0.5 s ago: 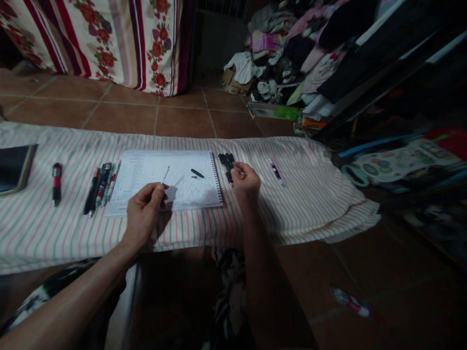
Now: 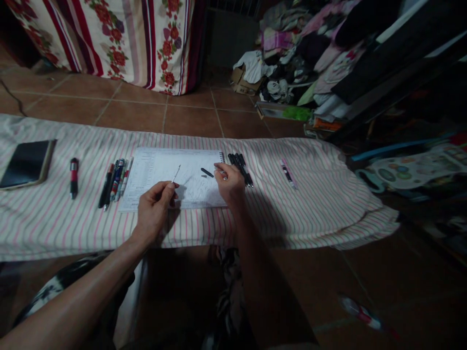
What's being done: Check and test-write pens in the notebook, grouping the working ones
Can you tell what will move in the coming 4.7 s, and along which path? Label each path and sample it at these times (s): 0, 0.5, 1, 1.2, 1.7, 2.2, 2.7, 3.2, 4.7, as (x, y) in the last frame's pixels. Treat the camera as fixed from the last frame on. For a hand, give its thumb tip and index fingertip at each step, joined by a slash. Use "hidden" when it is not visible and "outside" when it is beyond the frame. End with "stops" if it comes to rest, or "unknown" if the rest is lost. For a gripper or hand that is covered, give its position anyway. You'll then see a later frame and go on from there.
purple pen barrel with refill: (171, 189) (157, 190) (157, 190) (159, 191) (161, 190) (171, 195) (178, 197) stops
black pen grip section: (207, 172) (206, 171) (214, 167) (215, 166) (208, 163) (201, 165) (201, 166) (198, 167) (195, 170)
left hand: (175, 185)/(179, 189) (164, 185)/(167, 189) (164, 185)/(167, 188) (164, 186)/(168, 190) (167, 186)/(171, 190) (178, 190)/(181, 195) (181, 192)/(183, 198) stops
right hand: (218, 172)/(214, 165) (212, 176)/(207, 168) (217, 172)/(214, 163) (216, 170)/(214, 165) (206, 166)/(208, 166) (199, 169)/(200, 161) (199, 169)/(199, 165) (196, 170)/(196, 167) (192, 175)/(193, 172)

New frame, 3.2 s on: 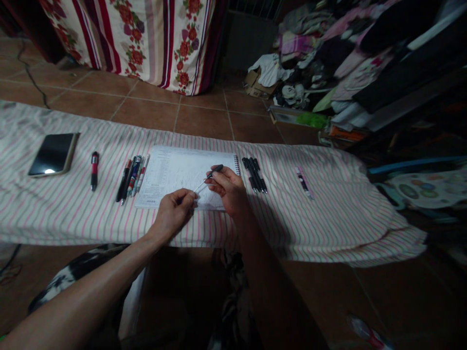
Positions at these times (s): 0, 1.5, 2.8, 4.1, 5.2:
black pen grip section: (215, 169) (212, 172) (212, 173) (202, 179) (205, 177)
left hand: (196, 194)/(198, 200) (196, 194)/(196, 201) (193, 194)/(195, 200) (197, 195)/(197, 190) (196, 194)/(197, 188)
right hand: (213, 173)/(213, 169) (209, 177)/(210, 173) (209, 178)/(209, 173) (198, 186)/(199, 181) (202, 183)/(201, 180)

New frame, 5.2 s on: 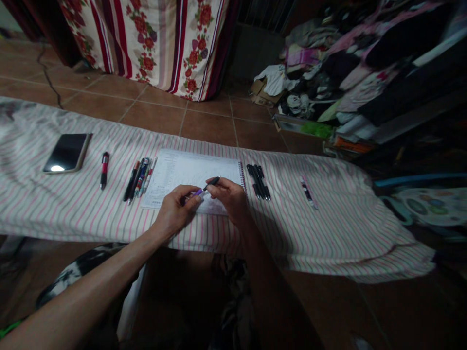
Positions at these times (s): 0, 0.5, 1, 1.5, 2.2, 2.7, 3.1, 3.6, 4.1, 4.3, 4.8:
black pen grip section: (212, 182) (211, 184) (213, 186) (210, 181) (201, 179) (201, 181) (204, 182) (209, 187) (205, 187) (203, 185) (201, 182)
right hand: (208, 188)/(207, 184) (204, 189)/(207, 191) (202, 185)/(210, 193) (197, 179)/(212, 193) (205, 178)/(201, 174) (207, 179)/(203, 176) (206, 179)/(207, 181) (209, 176)/(218, 190) (205, 175)/(219, 192) (207, 175)/(210, 189) (206, 180)/(202, 176)

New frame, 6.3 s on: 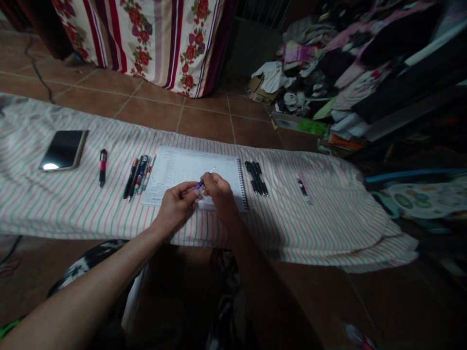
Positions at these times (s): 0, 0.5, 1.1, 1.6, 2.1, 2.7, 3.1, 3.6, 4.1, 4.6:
purple pen barrel with refill: (196, 187) (196, 187) (193, 193) (185, 290) hidden hidden hidden hidden hidden outside
black pen grip section: (203, 181) (202, 179) (201, 183) (199, 272) hidden hidden hidden hidden hidden outside
left hand: (205, 192)/(203, 186) (205, 191)/(201, 185) (202, 199)/(199, 191) (197, 317)/(198, 275) unknown
right hand: (205, 173)/(202, 181) (203, 178)/(199, 177) (212, 181)/(198, 177) (204, 280)/(192, 258) unknown

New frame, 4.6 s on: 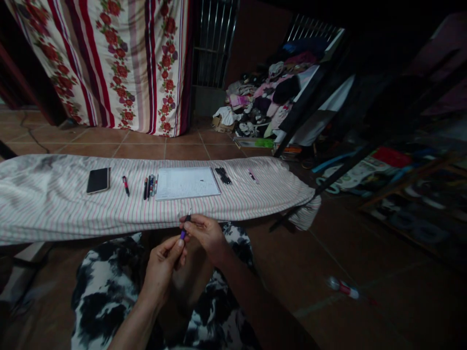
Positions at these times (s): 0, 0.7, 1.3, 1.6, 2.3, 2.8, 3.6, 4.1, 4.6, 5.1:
purple pen barrel with refill: (182, 235) (186, 213) (187, 204) (187, 201) (189, 215) (187, 222) (183, 224) (179, 227) (175, 230) (178, 233)
black pen grip section: (187, 223) (188, 204) (189, 197) (189, 195) (193, 205) (193, 210) (189, 212) (186, 215) (181, 217) (185, 220)
small pen tip cone: (202, 180) (202, 180) (202, 179) (204, 174) (200, 188) (198, 194) (192, 201) (191, 203) (185, 206) (187, 209)
left hand: (187, 240)/(190, 239) (191, 213)/(192, 221) (190, 203)/(192, 208) (191, 201)/(192, 206) (193, 214)/(195, 219) (193, 222)/(195, 226) (189, 226)/(191, 227) (183, 230)/(187, 228) (181, 233)/(184, 232) (184, 238)/(189, 238)
right hand: (185, 222)/(180, 221) (199, 195)/(196, 192) (203, 180)/(201, 180) (204, 178)/(201, 176) (201, 187)/(200, 186) (200, 192)/(199, 191) (193, 200)/(193, 196) (188, 205)/(190, 204) (186, 206)/(184, 207) (186, 211)/(184, 209)

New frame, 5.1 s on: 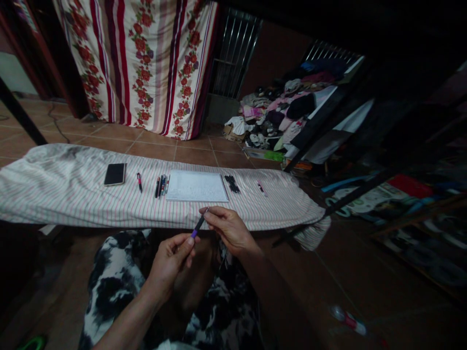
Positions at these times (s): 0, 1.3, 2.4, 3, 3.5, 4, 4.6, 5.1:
purple pen barrel with refill: (193, 234) (197, 240) (196, 238) (196, 241) (199, 245) stops
black pen grip section: (200, 223) (203, 229) (203, 227) (203, 229) (207, 227) (207, 225) (207, 225) (207, 230)
small pen tip cone: (204, 212) (208, 221) (209, 215) (209, 218) (211, 218) (211, 217) (212, 214) (210, 221)
left hand: (199, 239)/(201, 241) (201, 245)/(201, 242) (200, 242)/(202, 245) (202, 244)/(204, 250) (198, 238)/(210, 243) (198, 244)/(210, 240) (202, 248)/(208, 246) (202, 249)/(208, 251)
right hand: (203, 214)/(200, 212) (208, 219)/(210, 220) (209, 219)/(205, 215) (206, 221)/(202, 219) (210, 216)/(206, 217) (211, 215)/(207, 216) (212, 214)/(207, 212) (209, 217)/(208, 221)

